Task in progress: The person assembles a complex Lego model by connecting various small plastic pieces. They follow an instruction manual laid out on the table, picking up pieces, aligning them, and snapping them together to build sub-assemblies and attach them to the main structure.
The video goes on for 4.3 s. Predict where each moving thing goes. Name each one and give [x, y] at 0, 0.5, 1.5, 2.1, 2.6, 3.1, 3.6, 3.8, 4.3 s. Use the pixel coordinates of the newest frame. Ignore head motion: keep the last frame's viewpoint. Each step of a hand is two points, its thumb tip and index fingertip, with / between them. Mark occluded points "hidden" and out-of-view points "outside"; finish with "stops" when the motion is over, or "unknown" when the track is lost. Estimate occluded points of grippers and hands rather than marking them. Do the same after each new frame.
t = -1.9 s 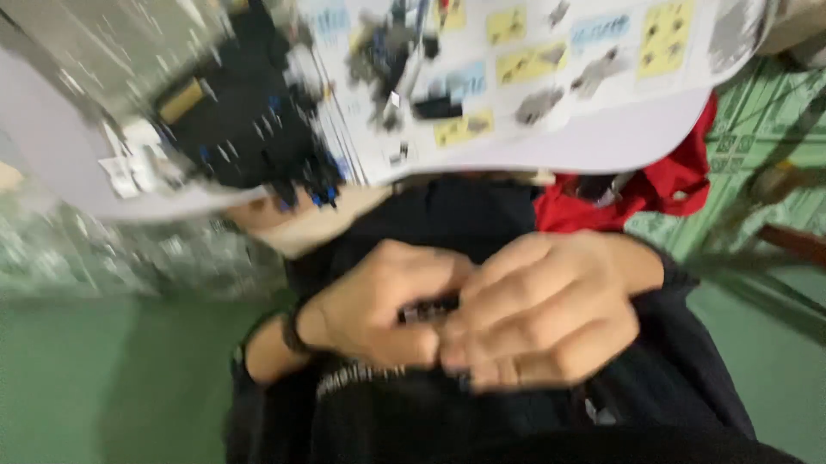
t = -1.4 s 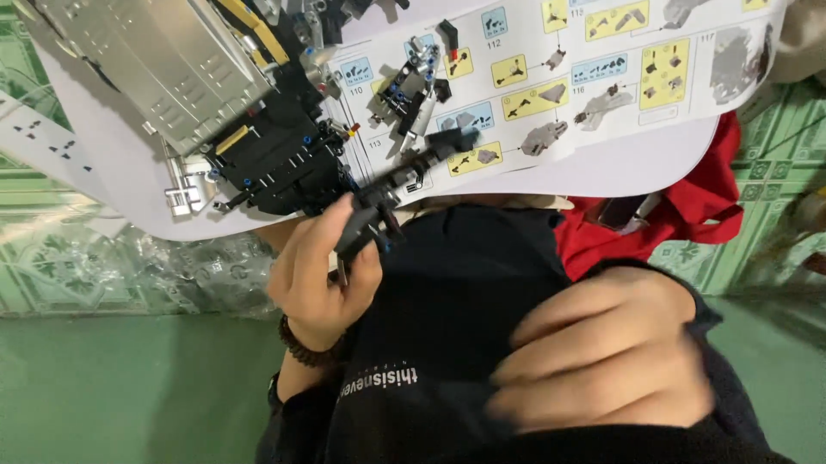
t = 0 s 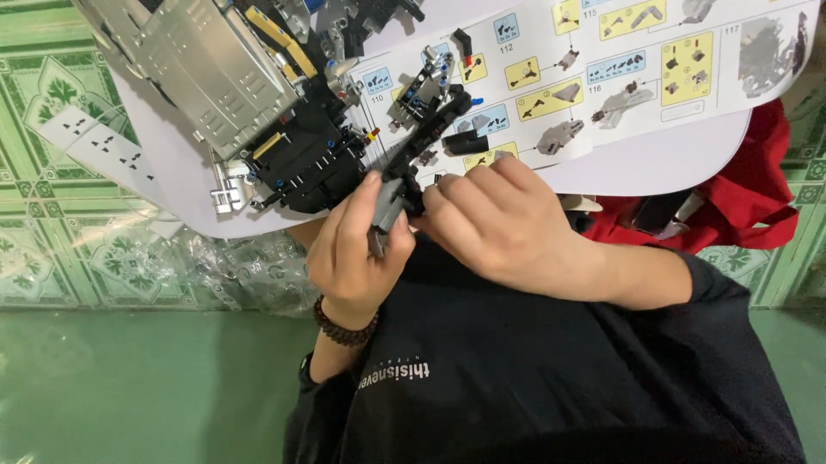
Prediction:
black and grey Lego sub-assembly with long curved panel: [407, 174] [411, 193] [426, 208] [444, 218] [443, 215] [461, 191] [566, 100] [585, 89] [572, 95]
small black Lego panel: hidden hidden hidden hidden [474, 237] [531, 198] [626, 134] [619, 126] [548, 182]
left hand: [390, 205]/[367, 181] [397, 224]/[373, 187] [447, 231]/[388, 186] [444, 247]/[418, 166] [437, 224]/[419, 162] [453, 192]/[427, 128] [577, 81]/[569, 33] [583, 97]/[580, 65] [540, 194]/[524, 188]
right hand: [420, 206]/[430, 188] [431, 216]/[432, 199] [456, 226]/[446, 186] [484, 260]/[482, 236] [476, 241]/[471, 227] [533, 213]/[533, 195] [618, 157]/[640, 104] [612, 137]/[621, 110] [545, 191]/[528, 180]

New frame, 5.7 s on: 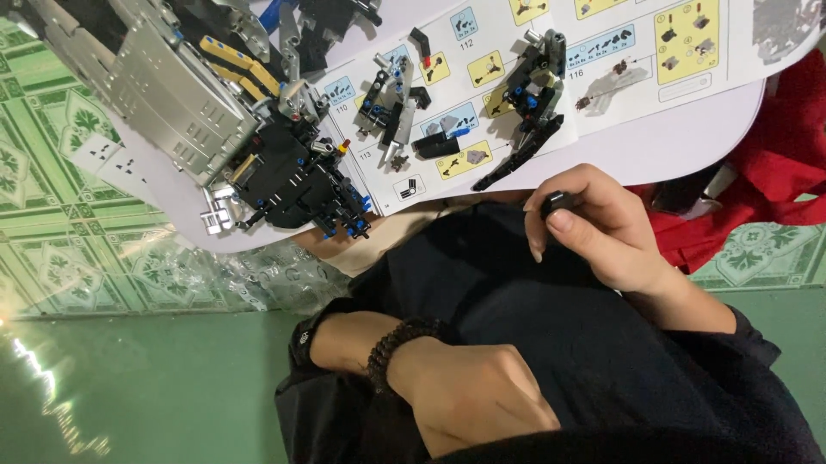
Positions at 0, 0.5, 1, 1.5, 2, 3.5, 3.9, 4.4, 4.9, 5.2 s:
small black Lego panel: [558, 204] [556, 197] [551, 193] [556, 161] [556, 158] hidden hidden hidden hidden hidden
large silver and black Lego car model: [194, 116] [194, 116] [194, 116] [194, 116] [194, 116] [194, 116] [156, 137] [132, 136] [120, 139] [121, 142]
yellow and black Lego beam assembly with blue pins: [239, 67] [239, 67] [239, 67] [239, 67] [239, 67] [239, 67] [208, 114] [162, 109] [152, 106] [146, 107]
left hand: [508, 363]/[520, 366] [477, 133]/[481, 101] [442, 145]/[440, 141] [493, 318]/[504, 312] [453, 122]/[447, 112] [159, 235]/[75, 202] [181, 202]/[58, 133] [131, 198]/[42, 100] [88, 169]/[82, 169] [120, 171]/[118, 168]
right hand: [555, 214]/[531, 208] [562, 213]/[538, 202] [561, 210]/[544, 193] [543, 182]/[553, 155] [546, 172]/[553, 145] [275, 146]/[263, 122] [241, 128]/[244, 109] [180, 111]/[189, 116] [167, 109]/[168, 104] [161, 116]/[167, 111]

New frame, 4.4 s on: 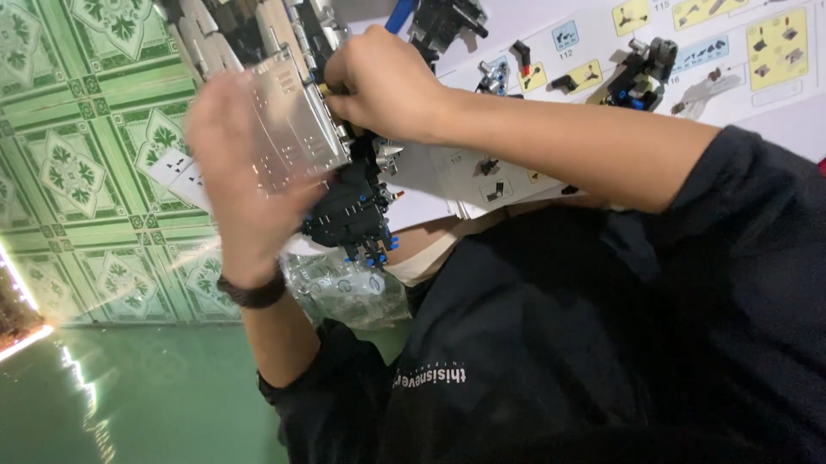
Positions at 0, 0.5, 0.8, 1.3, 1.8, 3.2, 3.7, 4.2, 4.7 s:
yellow and black Lego beam assembly with blue pins: [328, 93] [318, 89] [313, 89] [313, 88] [311, 89] [314, 85] [373, 106] [631, 212] [706, 195]
left hand: [327, 176]/[254, 75] [235, 151]/[235, 150] [260, 155]/[261, 152] [256, 172]/[251, 172] [265, 161]/[243, 183] [260, 175]/[246, 194] [239, 235]/[252, 218] [580, 220]/[589, 180] [655, 196]/[650, 187]
right hand: [340, 96]/[346, 102] [332, 94]/[333, 88] [324, 100]/[332, 95] [329, 95]/[330, 92] [337, 98]/[336, 98] [337, 97]/[338, 94] [376, 106]/[384, 92] [604, 210]/[611, 191] [662, 185]/[667, 181]

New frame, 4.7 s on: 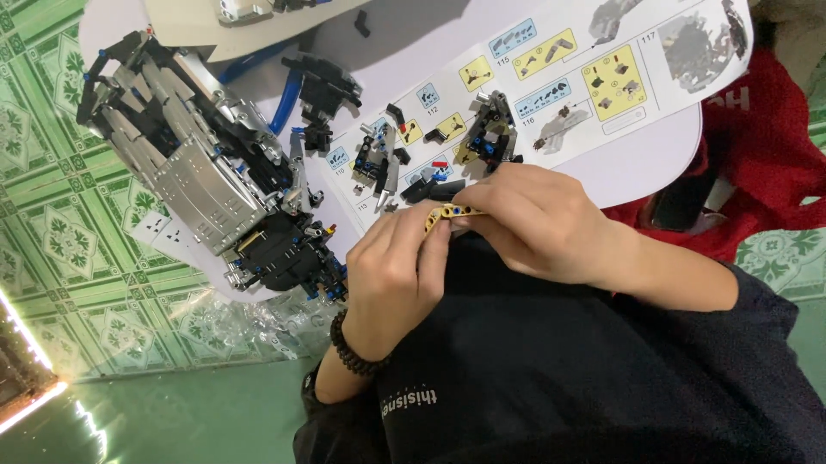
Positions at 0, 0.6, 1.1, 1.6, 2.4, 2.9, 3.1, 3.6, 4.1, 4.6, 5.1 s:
yellow and black Lego beam assembly with blue pins: [448, 213] [455, 214] [463, 209] [460, 239] [450, 242] [467, 241] [550, 181] [488, 160] [475, 165] [457, 211] [451, 199]
black bent Lego beam: hidden hidden hidden hidden hidden hidden hidden [480, 191] [480, 208] [483, 253] [477, 243]
left hand: [452, 214]/[450, 206] [434, 211]/[443, 210] [435, 227]/[447, 223] [466, 259]/[451, 247] [464, 258]/[455, 240] [482, 262]/[479, 244] [471, 267]/[480, 265] [418, 156]/[415, 152] [474, 183]/[473, 155] [464, 220]/[454, 211] [455, 208]/[441, 210]
right hand: [465, 202]/[459, 200] [446, 205]/[440, 201] [456, 219]/[443, 210] [454, 241]/[432, 235] [462, 237]/[438, 238] [490, 231]/[462, 238] [544, 217]/[531, 190] [503, 170]/[474, 182] [493, 178]/[473, 192] [476, 216]/[462, 236] [475, 204]/[456, 218]

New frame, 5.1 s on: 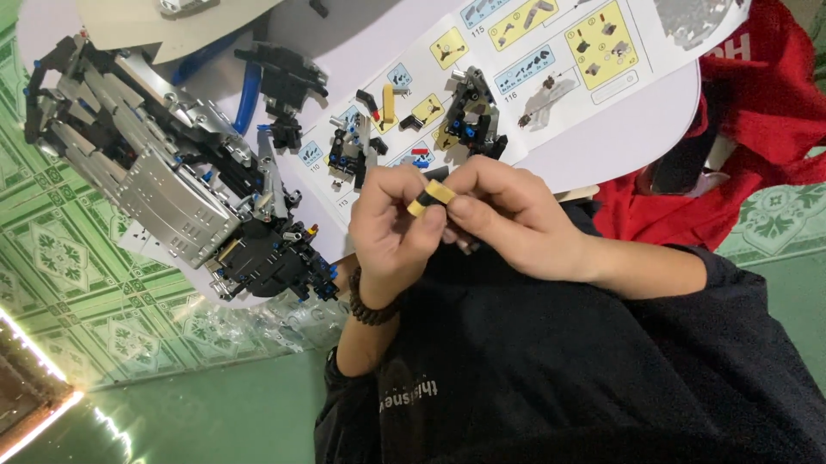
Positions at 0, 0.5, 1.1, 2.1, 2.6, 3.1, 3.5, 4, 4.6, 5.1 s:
yellow and black Lego beam assembly with blue pins: [432, 197] [418, 187] [394, 188] [346, 194] [410, 238] [454, 301] [495, 273] [441, 206] [418, 237] [412, 254]
yellow Lego beam with black connector: hidden [455, 193] [463, 170] [390, 75] [389, 66] stops
plain yellow Lego beam: hidden hidden hidden hidden hidden [449, 304] [395, 264] [379, 180] [359, 69] [359, 69]
black bent Lego beam: [462, 242] [448, 225] [430, 203] [393, 209] [428, 274] hidden hidden hidden hidden [461, 249]
left hand: [436, 207]/[423, 208] [415, 187]/[417, 193] [383, 192]/[397, 200] [347, 192]/[358, 203] [430, 246]/[414, 235] [477, 317]/[449, 304] [429, 260]/[399, 278] [377, 50]/[353, 56] [436, 227]/[409, 259] [422, 257]/[432, 226]
right hand: [458, 201]/[439, 216] [447, 213]/[425, 183] [464, 177]/[430, 177] [365, 97]/[357, 81] [422, 262]/[447, 257] [456, 314]/[516, 305] [485, 296]/[514, 294] [460, 231]/[446, 220] [448, 247]/[466, 265] [444, 249]/[446, 244]

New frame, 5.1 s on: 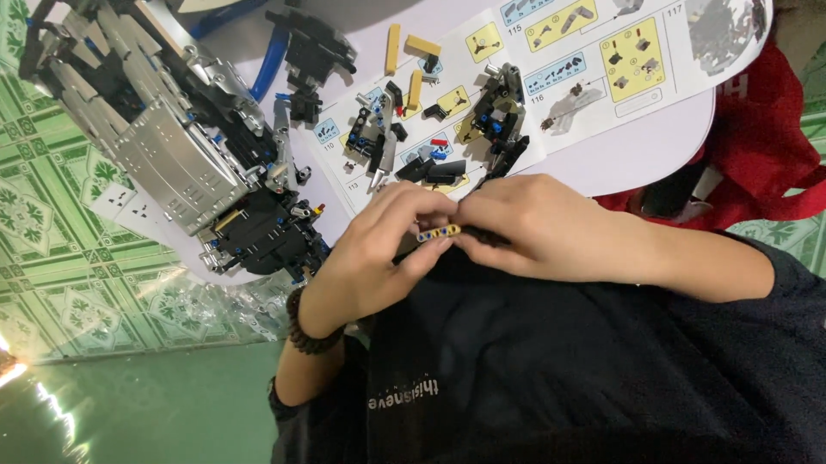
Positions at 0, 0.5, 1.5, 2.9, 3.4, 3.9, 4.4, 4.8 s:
yellow and black Lego beam assembly with blue pins: [439, 233] [450, 236] [467, 245] hidden [423, 149] [412, 138] stops
black bent Lego beam: [483, 236] [447, 230] [442, 238] hidden [424, 239] [471, 323] hidden hidden
left hand: [447, 238]/[458, 210] [462, 250]/[433, 213] [424, 257]/[443, 216] [402, 248]/[379, 247] [411, 254]/[423, 226] [449, 332]/[452, 317] [477, 439]/[483, 440] [467, 430]/[454, 427]
right hand: [465, 235]/[465, 232] [467, 261]/[467, 258] [479, 251]/[511, 270] [522, 258]/[504, 235] [432, 150]/[420, 122] [478, 327]/[467, 316] [529, 361]/[510, 341] [538, 349]/[520, 334]

